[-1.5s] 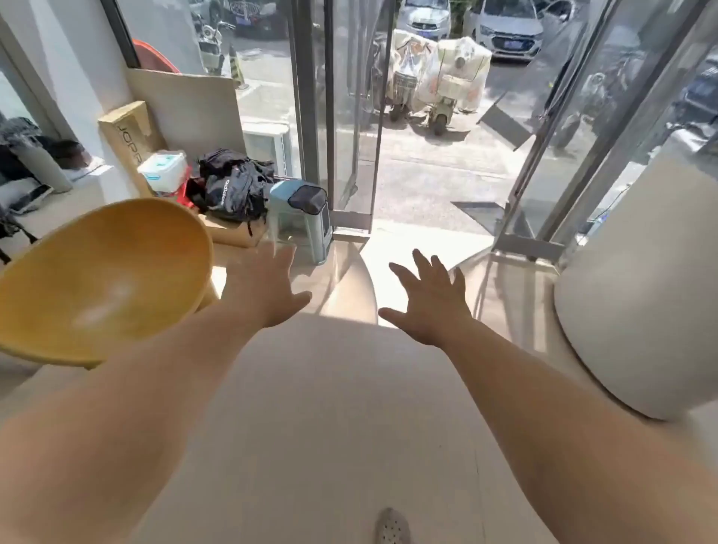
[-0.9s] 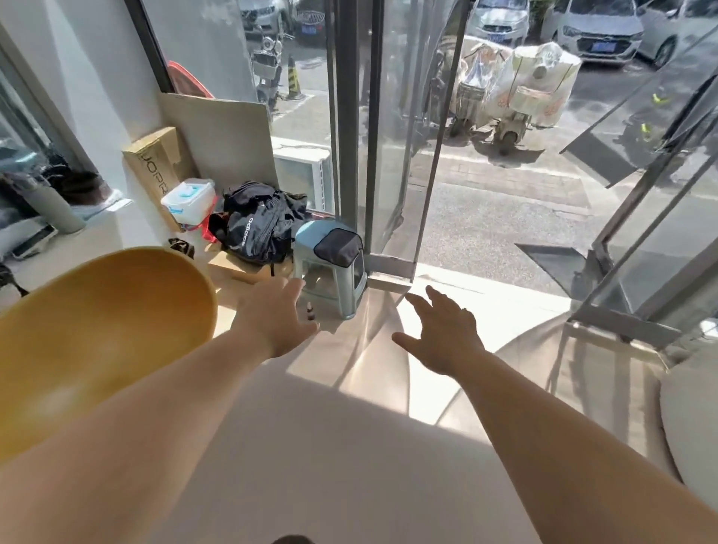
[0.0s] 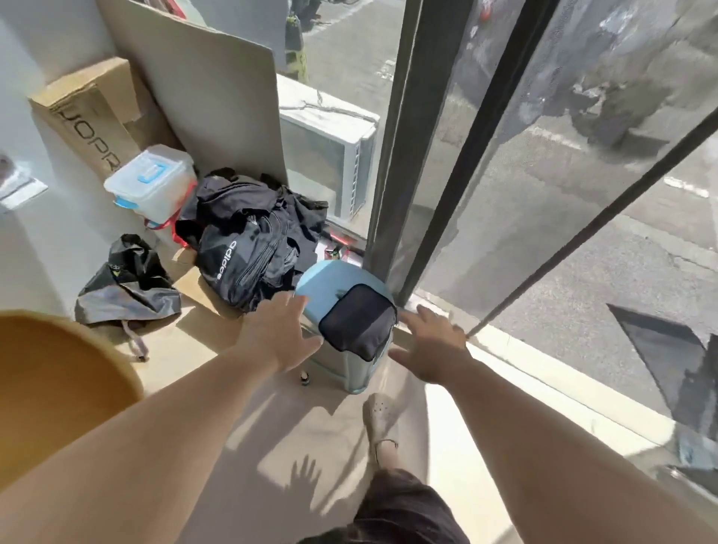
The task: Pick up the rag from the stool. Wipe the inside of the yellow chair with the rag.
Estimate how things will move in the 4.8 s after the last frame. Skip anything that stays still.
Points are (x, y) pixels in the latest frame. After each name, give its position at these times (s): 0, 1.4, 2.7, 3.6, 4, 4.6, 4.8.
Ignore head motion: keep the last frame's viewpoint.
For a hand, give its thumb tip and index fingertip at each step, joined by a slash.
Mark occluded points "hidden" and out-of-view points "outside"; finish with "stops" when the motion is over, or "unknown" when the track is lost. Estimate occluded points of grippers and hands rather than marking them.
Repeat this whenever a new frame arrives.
dark gray rag: (359, 321) (343, 313) outside outside outside (60, 513) (41, 515)
left hand: (320, 334)/(305, 301) (322, 317)/(320, 313) outside outside outside outside outside
right hand: (387, 347)/(399, 310) (359, 292)/(347, 288) outside (9, 533)/(18, 527) (46, 478)/(47, 477) (6, 520)/(35, 471) outside/(13, 479)

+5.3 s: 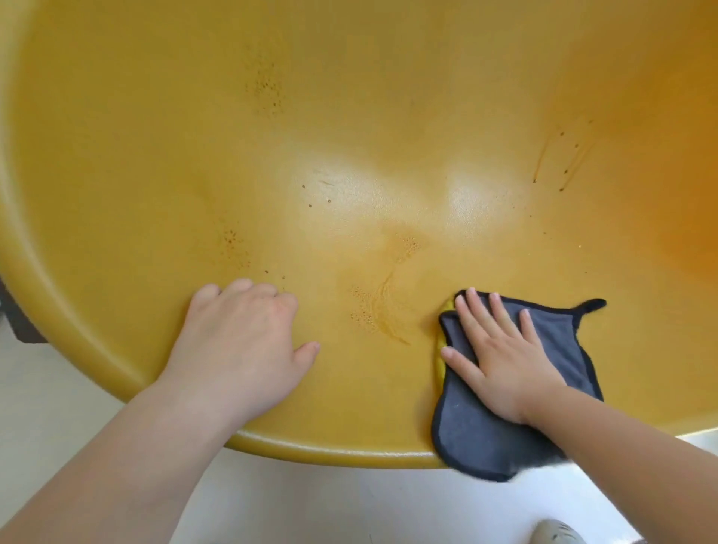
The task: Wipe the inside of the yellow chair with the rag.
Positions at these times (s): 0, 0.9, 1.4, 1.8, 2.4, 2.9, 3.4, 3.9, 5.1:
dark gray rag: (514, 379) (502, 300) (440, 364) (456, 284) (453, 307) (362, 333) (395, 280) (416, 317) (328, 389)
left hand: (324, 332)/(291, 322) (329, 331)/(288, 325) (327, 322)/(282, 327) (328, 331)/(289, 324) (260, 298)/(236, 291) (223, 279)/(208, 254) (185, 282)/(210, 257) (139, 265)/(164, 218) (140, 270)/(166, 244)
right hand: (447, 346)/(461, 293) (441, 270)/(458, 232) (378, 357)/(370, 305) (395, 246)/(434, 216) (390, 296)/(401, 241) (294, 326)/(297, 271) (348, 238)/(378, 211) (359, 298)/(362, 250) (265, 389)/(243, 320)

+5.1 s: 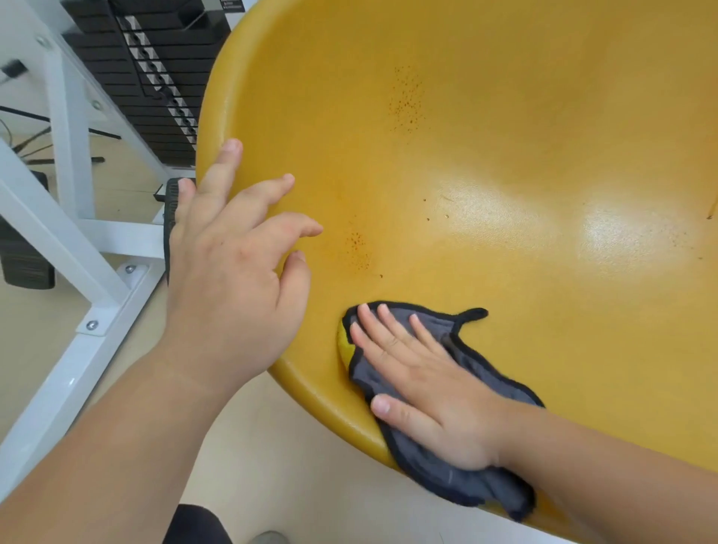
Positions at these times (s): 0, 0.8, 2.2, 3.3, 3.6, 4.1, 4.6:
dark gray rag: (435, 404) (432, 297) (406, 266) (444, 278) (374, 274) (482, 261) (374, 222)
left hand: (294, 254)/(315, 235) (280, 237)/(314, 213) (215, 210)/(190, 141) (216, 214)/(188, 141) (250, 193)/(203, 123) (301, 75)/(292, 16) (226, 86)/(228, 13)
right hand: (374, 388)/(359, 317) (376, 271)/(378, 225) (342, 234)/(366, 191) (390, 261)/(397, 216) (306, 250)/(323, 196) (430, 231)/(452, 197) (314, 206)/(327, 153)

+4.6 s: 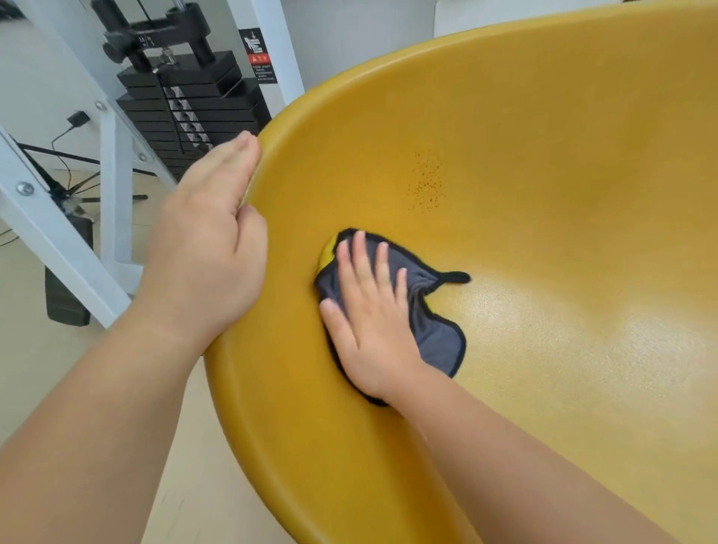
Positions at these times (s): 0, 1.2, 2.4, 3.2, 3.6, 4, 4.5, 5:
dark gray rag: (387, 316) (339, 353) (441, 291) (421, 239) (411, 209) (485, 186) (456, 175) (484, 257)
left hand: (241, 202)/(248, 133) (225, 243)/(221, 184) (321, 142)/(308, 74) (317, 154)/(312, 75) (310, 157)/(308, 79) (301, 147)/(311, 77) (303, 145)/(309, 76) (288, 187)/(271, 110)
right hand: (326, 299)/(341, 243) (273, 346)/(292, 276) (391, 250)/(425, 217) (363, 229)/(380, 176) (345, 200)/(373, 143) (436, 160)/(464, 116) (409, 149)/(441, 106) (444, 239)/(454, 202)

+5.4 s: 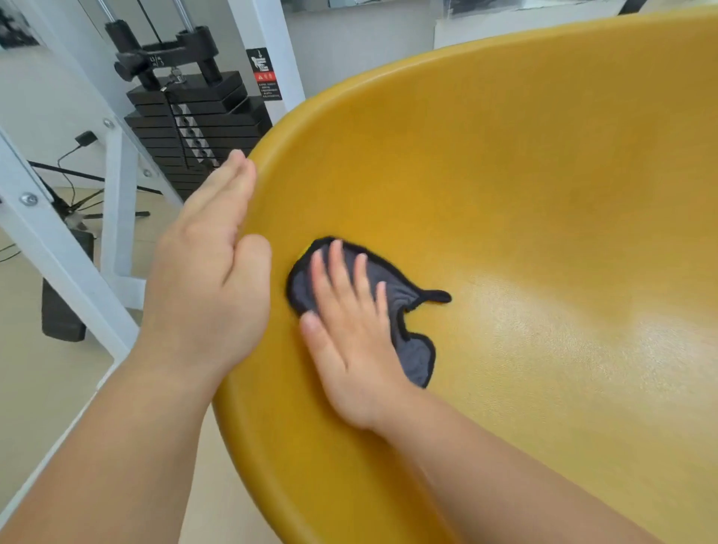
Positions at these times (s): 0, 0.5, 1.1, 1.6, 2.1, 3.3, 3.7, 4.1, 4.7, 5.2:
dark gray rag: (361, 317) (355, 335) (383, 396) (429, 387) (554, 382) outside outside outside outside outside
left hand: (250, 232)/(249, 152) (250, 243)/(244, 154) (257, 250)/(233, 170) (284, 293)/(247, 213) (397, 356)/(390, 312) (647, 495)/(605, 415) (706, 526)/(655, 434) outside/(710, 447) outside outside
right hand: (306, 316)/(315, 253) (294, 314)/(312, 252) (313, 389)/(328, 317) (357, 357)/(382, 304) (485, 342)/(502, 311) (690, 456)/(692, 408) outside outside outside outside

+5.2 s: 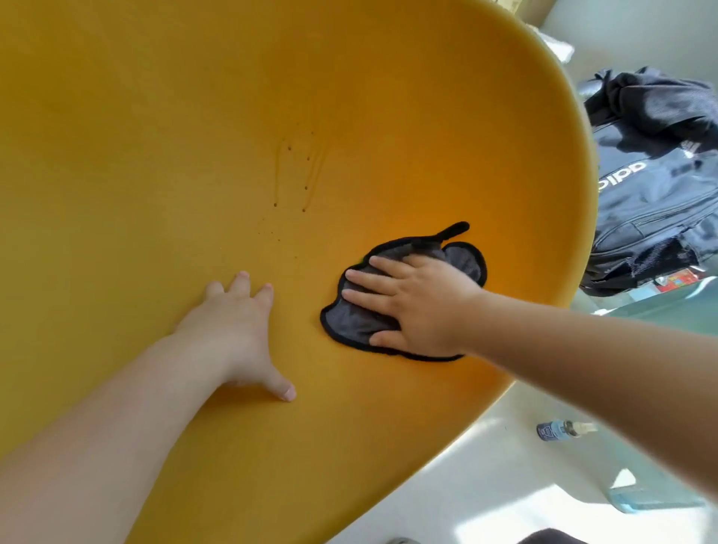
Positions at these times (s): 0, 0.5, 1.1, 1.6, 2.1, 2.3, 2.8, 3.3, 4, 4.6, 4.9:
dark gray rag: (404, 298) (388, 234) (473, 181) (491, 137) (492, 166) (443, 246) (490, 165) (386, 271) (325, 179) (353, 179) (268, 261)
left hand: (300, 399)/(268, 278) (307, 388)/(280, 282) (357, 365)/(359, 263) (355, 368)/(357, 280) (355, 367)/(358, 273) (356, 369)/(357, 274) (351, 348)/(354, 259) (256, 321)/(203, 207) (217, 316)/(180, 196) stops
right hand: (364, 334)/(344, 279) (358, 234)/(352, 188) (410, 204)/(427, 135) (430, 169)/(441, 96) (437, 198)/(437, 131) (390, 269)/(396, 201) (423, 187)/(450, 113) (336, 277)/(342, 219) (275, 182)/(307, 126) (304, 179)/(336, 129) (222, 262)/(232, 207)

